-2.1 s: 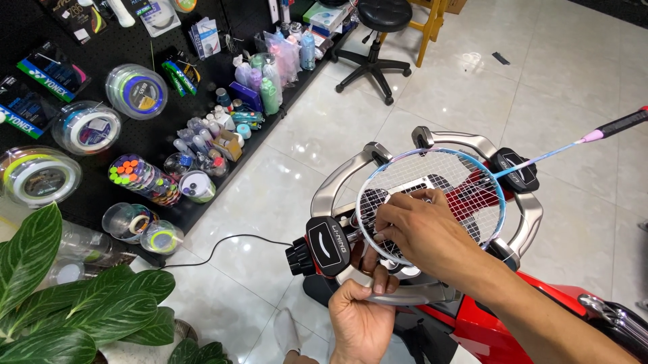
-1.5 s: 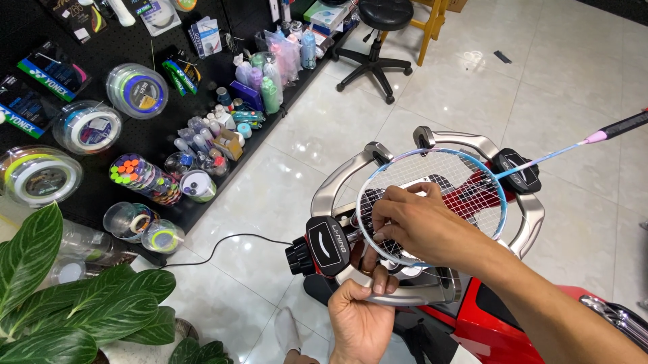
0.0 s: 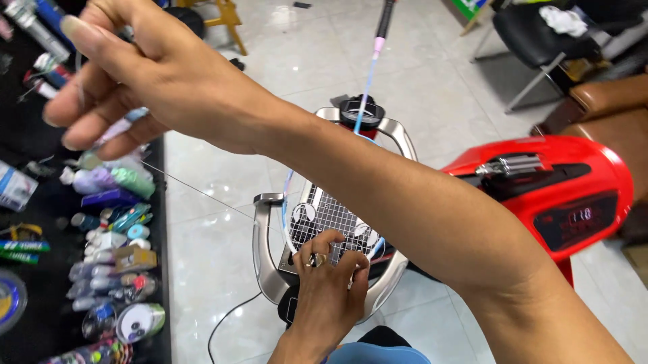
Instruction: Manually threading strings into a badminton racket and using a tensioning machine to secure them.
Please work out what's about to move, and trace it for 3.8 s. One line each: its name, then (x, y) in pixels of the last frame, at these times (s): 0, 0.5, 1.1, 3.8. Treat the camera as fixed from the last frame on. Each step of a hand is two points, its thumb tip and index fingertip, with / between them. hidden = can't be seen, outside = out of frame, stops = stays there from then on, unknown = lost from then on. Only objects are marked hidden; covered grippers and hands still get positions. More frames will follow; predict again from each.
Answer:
thin white racket string: (197, 190) (209, 216) (161, 147) (271, 230)
left hand: (362, 275)/(362, 266) (229, 221)/(248, 213) (173, 154)/(208, 168) (264, 234)/(268, 222)
right hand: (76, 15)/(88, 54) (55, 5)/(53, 24) (379, 269)/(362, 261) (456, 65)/(444, 54)

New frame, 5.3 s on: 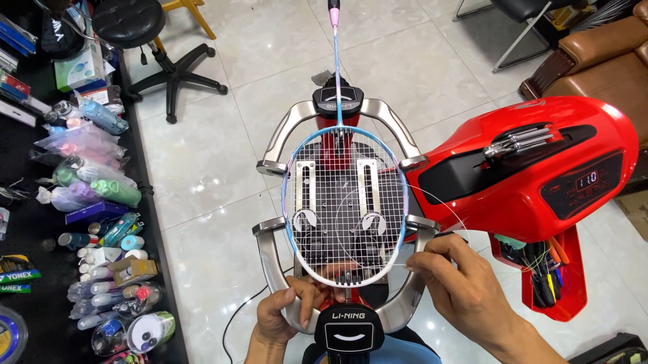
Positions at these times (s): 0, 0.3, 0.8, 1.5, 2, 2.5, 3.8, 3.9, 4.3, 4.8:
thin white racket string: (430, 202) (429, 199) (430, 201) (428, 201) (428, 200) (427, 186) stops
left hand: (289, 290)/(304, 319) (287, 290)/(303, 318) (290, 291)/(306, 312) (288, 288)/(308, 307) (290, 285)/(309, 307) (284, 274)/(295, 307) (286, 281)/(314, 312) (285, 280)/(315, 311) (286, 279)/(317, 310) (282, 276)/(317, 313)
right hand: (420, 268)/(414, 261) (412, 270)/(412, 262) (416, 277)/(415, 268) (414, 274)/(411, 268) (412, 272)/(410, 266) (388, 292)/(378, 273) (395, 297)/(374, 273) stops

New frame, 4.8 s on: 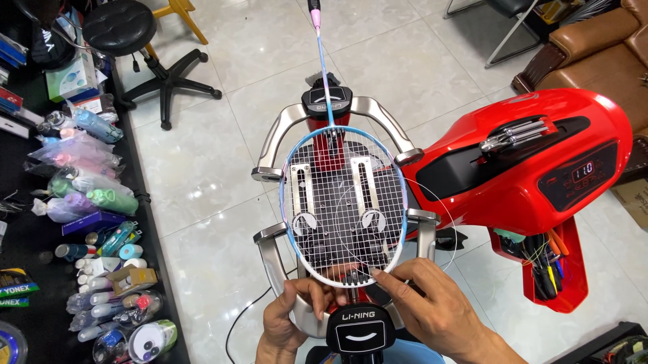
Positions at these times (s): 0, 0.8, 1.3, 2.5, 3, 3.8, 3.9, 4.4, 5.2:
thin white racket string: (427, 190) (429, 188) (426, 189) (418, 197) (418, 201) (417, 203) (418, 203) (418, 201) (419, 197)
left hand: (284, 279)/(319, 315) (283, 273)/(319, 305) (283, 269)/(313, 303) (266, 266)/(296, 304) (262, 264)/(292, 302) (261, 268)/(296, 306) (261, 268)/(296, 306) (262, 267)/(296, 304) (264, 263)/(290, 296)
right hand: (395, 295)/(376, 270) (386, 292)/(359, 265) (385, 292)/(351, 263) (366, 310)/(337, 274) (363, 309)/(358, 277) (372, 311)/(351, 279) (371, 308)/(352, 283) (363, 307)/(333, 270) (349, 322)/(326, 270)

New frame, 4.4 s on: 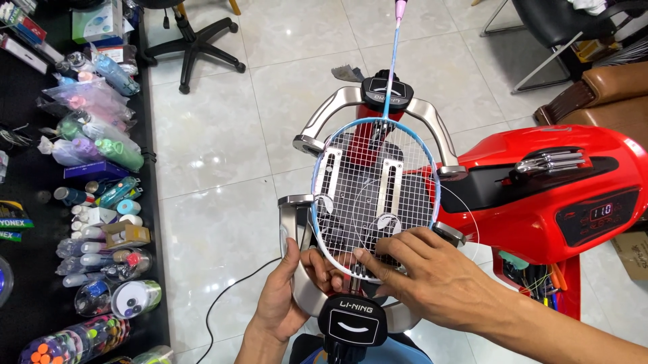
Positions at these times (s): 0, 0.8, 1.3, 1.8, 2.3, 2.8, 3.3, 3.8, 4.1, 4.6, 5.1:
thin white racket string: (459, 199) (459, 195) (455, 196) (455, 194) (453, 192) stops
left hand: (286, 237)/(316, 278) (287, 235)/(309, 271) (287, 235)/(309, 272) (287, 243)/(312, 273) (289, 244)/(311, 271) (290, 239)/(311, 266) (288, 243)/(314, 265) (291, 245)/(312, 250) (294, 247)/(314, 251) (292, 248)/(319, 252) (297, 250)/(322, 253)
right hand: (384, 293)/(360, 252) (369, 305)/(356, 250) (359, 308)/(352, 253) (361, 307)/(355, 255) (355, 310)/(343, 252) (353, 305)/(352, 270) (353, 300)/(347, 260) (348, 308)/(341, 253) (348, 309)/(341, 255) (349, 311)/(343, 257) (359, 313)/(354, 257)

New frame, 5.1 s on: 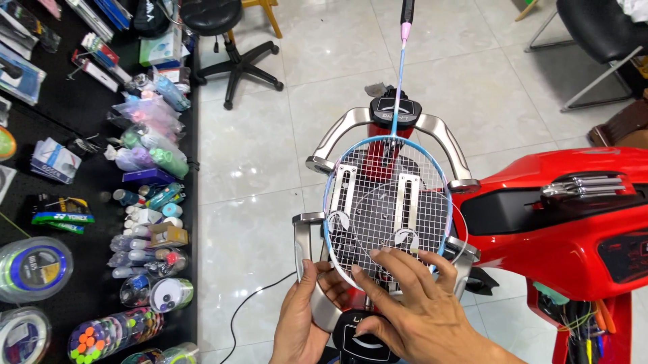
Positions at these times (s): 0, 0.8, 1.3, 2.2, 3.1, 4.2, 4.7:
blue and pink badminton racket: (389, 207) (396, 207) (393, 212) (384, 214) (383, 216) (379, 221) (377, 223)
silver and black rotating racket mount: (385, 227) (393, 230) (393, 230) (385, 236) (385, 237) (381, 243) (380, 240)
thin white racket string: (459, 212) (359, 253) (341, 270) (354, 278) (354, 279) (331, 291) (289, 311)
left hand: (305, 260)/(330, 265) (347, 273)/(342, 266) (325, 273)/(311, 263) (305, 285)/(328, 283) (304, 286)/(328, 284) (328, 296)/(326, 292) (211, 313)/(215, 305)
right hand: (356, 328)/(355, 272) (395, 279)/(379, 252) (347, 274)/(339, 277) (367, 280)/(361, 273) (365, 280)/(359, 275) (355, 283)/(357, 266) (397, 280)/(397, 254)

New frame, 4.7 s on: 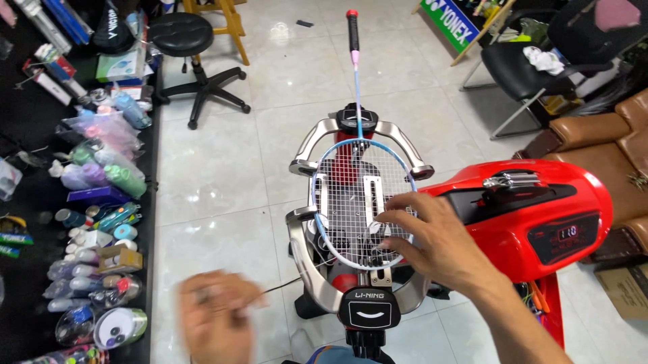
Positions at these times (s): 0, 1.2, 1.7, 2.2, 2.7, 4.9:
blue and pink badminton racket: (366, 198) (362, 191) (354, 189) (369, 185) (373, 200) hidden
silver and black rotating racket mount: (366, 217) (358, 212) (352, 210) (368, 204) (378, 217) hidden
thin white racket string: (289, 282) hidden hidden (341, 253) (363, 274) (469, 258)
right hand: (383, 244)/(383, 223) (370, 261)/(364, 245) (364, 266)/(374, 250) (372, 272)/(379, 249) (402, 271)/(393, 251) (567, 261)/(565, 255)

